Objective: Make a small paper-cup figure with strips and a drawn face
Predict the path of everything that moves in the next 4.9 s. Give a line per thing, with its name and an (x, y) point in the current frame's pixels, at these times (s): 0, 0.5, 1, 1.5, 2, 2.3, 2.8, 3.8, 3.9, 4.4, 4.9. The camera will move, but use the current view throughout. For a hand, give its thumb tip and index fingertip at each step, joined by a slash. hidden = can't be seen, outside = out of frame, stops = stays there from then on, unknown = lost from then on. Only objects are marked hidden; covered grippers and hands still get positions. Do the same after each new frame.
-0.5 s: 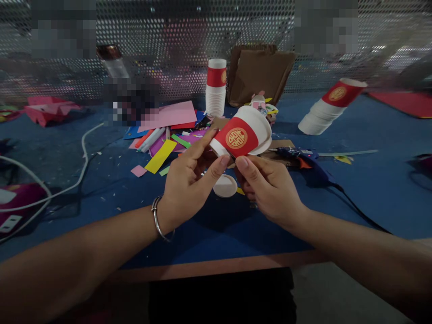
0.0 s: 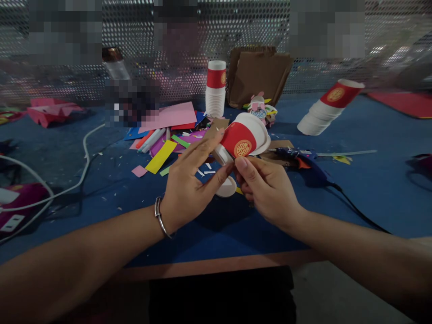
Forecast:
left hand: (233, 169)/(232, 130) (230, 153)/(230, 134) (231, 155)/(228, 131) (235, 166)/(230, 133) (233, 152)/(229, 135) (236, 168)/(229, 133) (238, 159)/(229, 135) (230, 169)/(223, 132) (229, 169)/(223, 131) (228, 168)/(222, 132) (230, 157)/(221, 135)

